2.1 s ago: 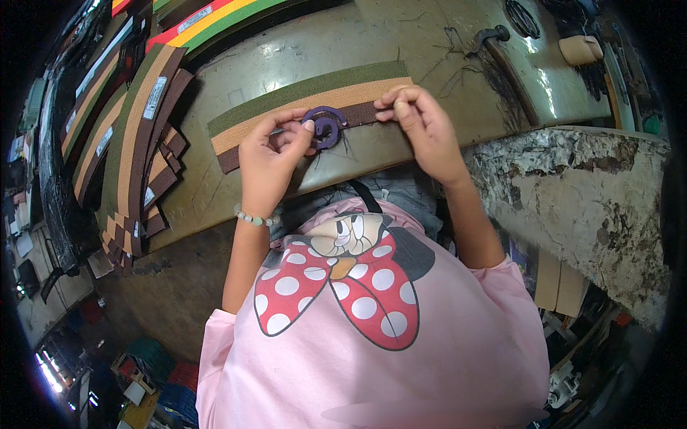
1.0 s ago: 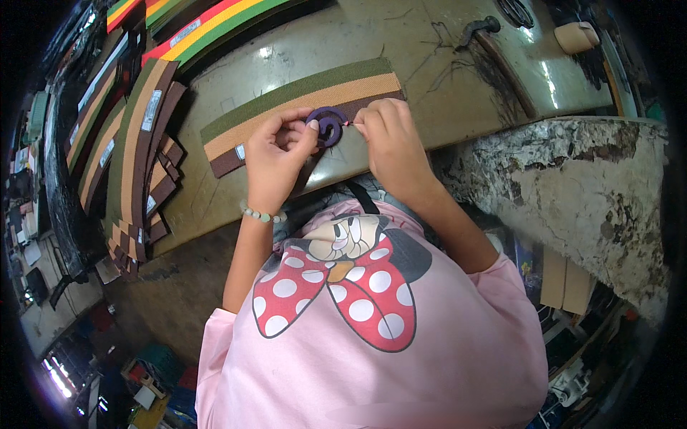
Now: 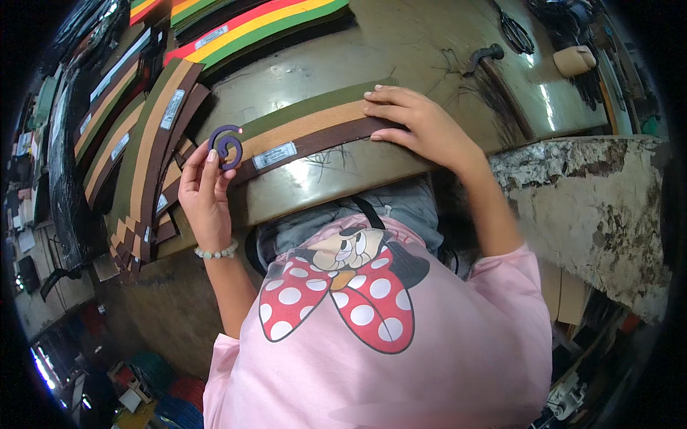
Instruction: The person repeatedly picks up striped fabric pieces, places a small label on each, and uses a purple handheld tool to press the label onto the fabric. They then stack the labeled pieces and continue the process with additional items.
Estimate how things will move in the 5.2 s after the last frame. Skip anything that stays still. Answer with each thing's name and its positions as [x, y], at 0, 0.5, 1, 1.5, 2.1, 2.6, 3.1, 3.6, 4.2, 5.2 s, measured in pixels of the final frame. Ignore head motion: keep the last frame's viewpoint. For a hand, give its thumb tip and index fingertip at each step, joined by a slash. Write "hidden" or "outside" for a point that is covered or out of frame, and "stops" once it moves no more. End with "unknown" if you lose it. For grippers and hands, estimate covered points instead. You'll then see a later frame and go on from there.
purple spiral incense coil: [227, 147] [146, 193] [288, 134] [312, 106] [316, 109] [312, 109] [323, 111] [332, 109] [329, 107] [351, 110]
green, tan and brown striped strap: [301, 128] [321, 133] [328, 130] stops
left hand: [209, 156]/[207, 141] [132, 206]/[127, 179] [264, 135]/[265, 118] [295, 106]/[291, 98] [301, 106]/[296, 99] [298, 107]/[292, 99] [312, 107]/[306, 100] [322, 108]/[315, 101] [318, 104]/[312, 98] [342, 108]/[335, 100]
right hand: [378, 137]/[371, 112] [392, 95]/[389, 92] [346, 111]/[346, 98] [356, 101]/[357, 98] [355, 91]/[358, 91] [346, 104]/[350, 97] [353, 98]/[356, 94] [354, 99]/[356, 95] [391, 74]/[381, 73] [382, 114]/[384, 109]

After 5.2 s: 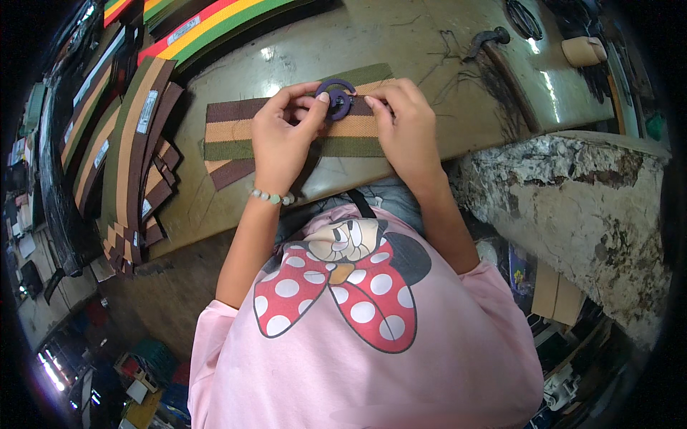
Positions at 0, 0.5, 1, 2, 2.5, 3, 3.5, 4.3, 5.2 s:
purple spiral incense coil: [336, 99] [337, 100] [327, 94] [175, 119] [206, 133] [242, 142] [237, 140] [238, 123] [241, 122]
left hand: [325, 98]/[319, 88] [328, 99]/[321, 89] [316, 93]/[310, 82] [164, 133]/[163, 119] [192, 147]/[188, 134] [230, 146]/[228, 139] [224, 146]/[222, 137] [227, 127]/[224, 120] [230, 124]/[226, 118]
right hand: [372, 102]/[374, 97] [373, 98]/[378, 93] [381, 94]/[383, 87] [438, 34]/[437, 14] [264, 132]/[259, 126] [270, 130]/[265, 122] [274, 102]/[273, 96] [262, 103]/[265, 97] [265, 103]/[266, 100]

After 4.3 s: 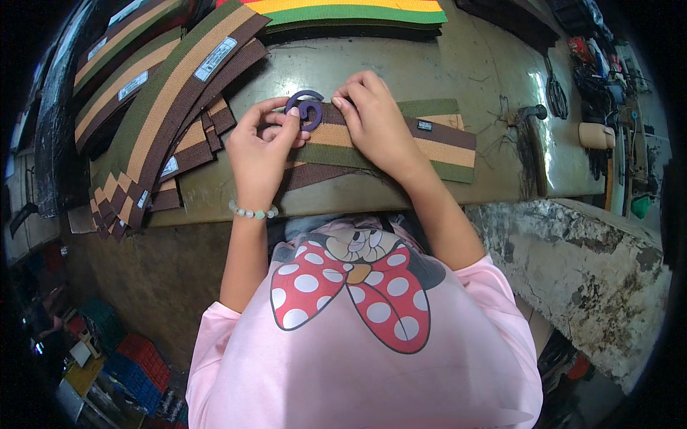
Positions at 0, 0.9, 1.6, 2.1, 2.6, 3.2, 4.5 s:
purple spiral incense coil: [306, 110] [310, 111] [311, 110] [304, 105] [302, 105] [308, 110] [336, 140]
green, tan and brown striped strap: [343, 135] [343, 135] [343, 135] [343, 135] [375, 141] [374, 132] [211, 49]
green, tan and brown striped strap: [320, 173] [320, 173] [320, 173] [320, 173] [320, 173] [320, 173] [382, 137]
left hand: [295, 111]/[290, 102] [301, 108]/[293, 101] [301, 107]/[294, 99] [294, 103]/[287, 95] [289, 104]/[283, 94] [293, 107]/[289, 95] [318, 140]/[312, 125]
right hand: [337, 101]/[340, 96] [339, 101]/[340, 98] [339, 100]/[340, 96] [431, 99]/[424, 73] [390, 167]/[398, 126] [428, 165]/[438, 131] [377, 179]/[381, 169]

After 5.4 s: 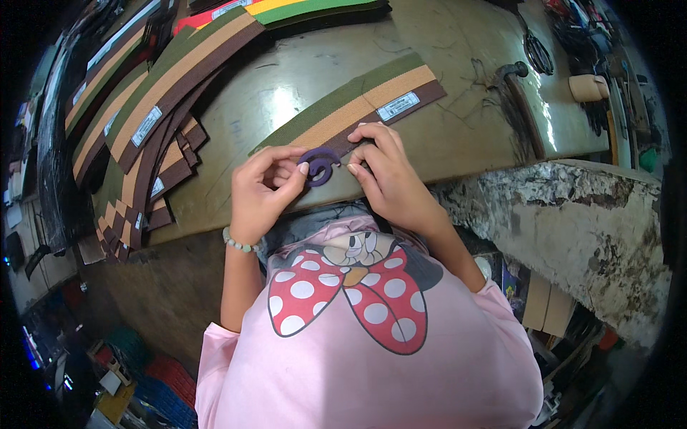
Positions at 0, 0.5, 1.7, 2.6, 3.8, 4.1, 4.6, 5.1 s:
purple spiral incense coil: [318, 166] [316, 164] [343, 110] [350, 111] [360, 119] [362, 124] [342, 109] [298, 117]
green, tan and brown striped strap: [343, 116] [348, 106] [348, 106] [348, 106] [348, 106] [348, 106] [348, 106] [348, 135]
left hand: [304, 166]/[301, 152] [303, 165]/[300, 152] [330, 106]/[322, 97] [341, 109]/[331, 99] [349, 119]/[342, 107] [352, 124]/[346, 111] [325, 109]/[318, 95] [251, 132]/[242, 104]
right hand: [356, 170]/[360, 164] [357, 170]/[360, 165] [383, 106]/[384, 100] [389, 118]/[393, 110] [389, 131]/[394, 123] [390, 132]/[394, 128] [393, 129]/[394, 116] [377, 100]/[366, 90]

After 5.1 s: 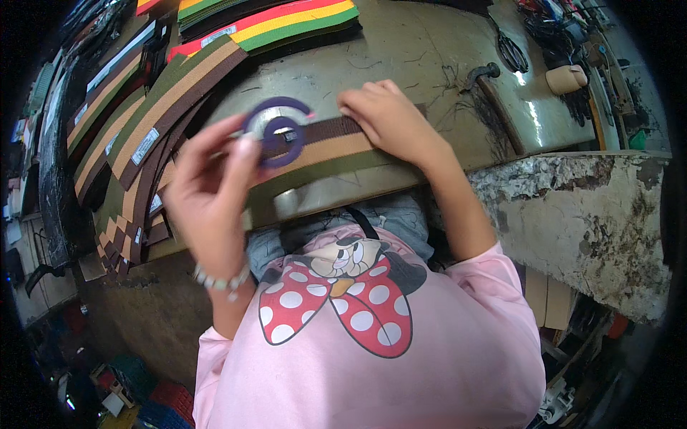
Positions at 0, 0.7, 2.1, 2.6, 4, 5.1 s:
purple spiral incense coil: [277, 133] [316, 124] [327, 138] [301, 123] [285, 133] [288, 137]
left hand: [237, 147]/[229, 124] [299, 125]/[294, 116] [317, 138]/[310, 128] [285, 130]/[280, 118] [274, 134]/[267, 128] [276, 136]/[271, 127]
right hand: [352, 114]/[342, 105] [349, 133]/[349, 124] [357, 130]/[359, 126] [397, 105]/[402, 96] [308, 126]/[310, 121] [312, 125]/[315, 118]

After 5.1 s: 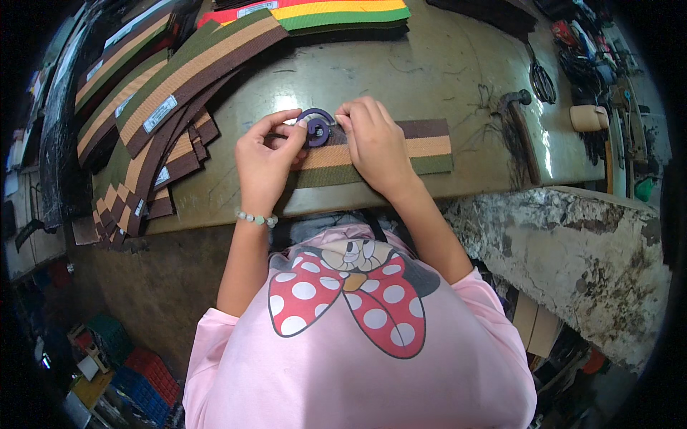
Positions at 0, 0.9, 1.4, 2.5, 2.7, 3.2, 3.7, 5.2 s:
purple spiral incense coil: [316, 128] [287, 141] [290, 143] [531, 95] [527, 95] stops
green, tan and brown striped strap: [346, 154] [346, 154] [346, 154] [367, 169] [312, 136] [179, 94] [134, 129] [142, 192]
left hand: [303, 124]/[299, 114] [278, 140]/[273, 129] [276, 143]/[272, 132] [336, 195]/[357, 169] [285, 138]/[306, 103] [209, 123]/[168, 50] [146, 162]/[131, 78] [143, 217]/[145, 166]
right hand: [343, 119]/[347, 113] [360, 129]/[360, 120] [361, 131]/[361, 123] [520, 98]/[520, 109] [519, 98]/[519, 112] [518, 99]/[518, 110] [510, 103]/[517, 123] [276, 186]/[269, 171]

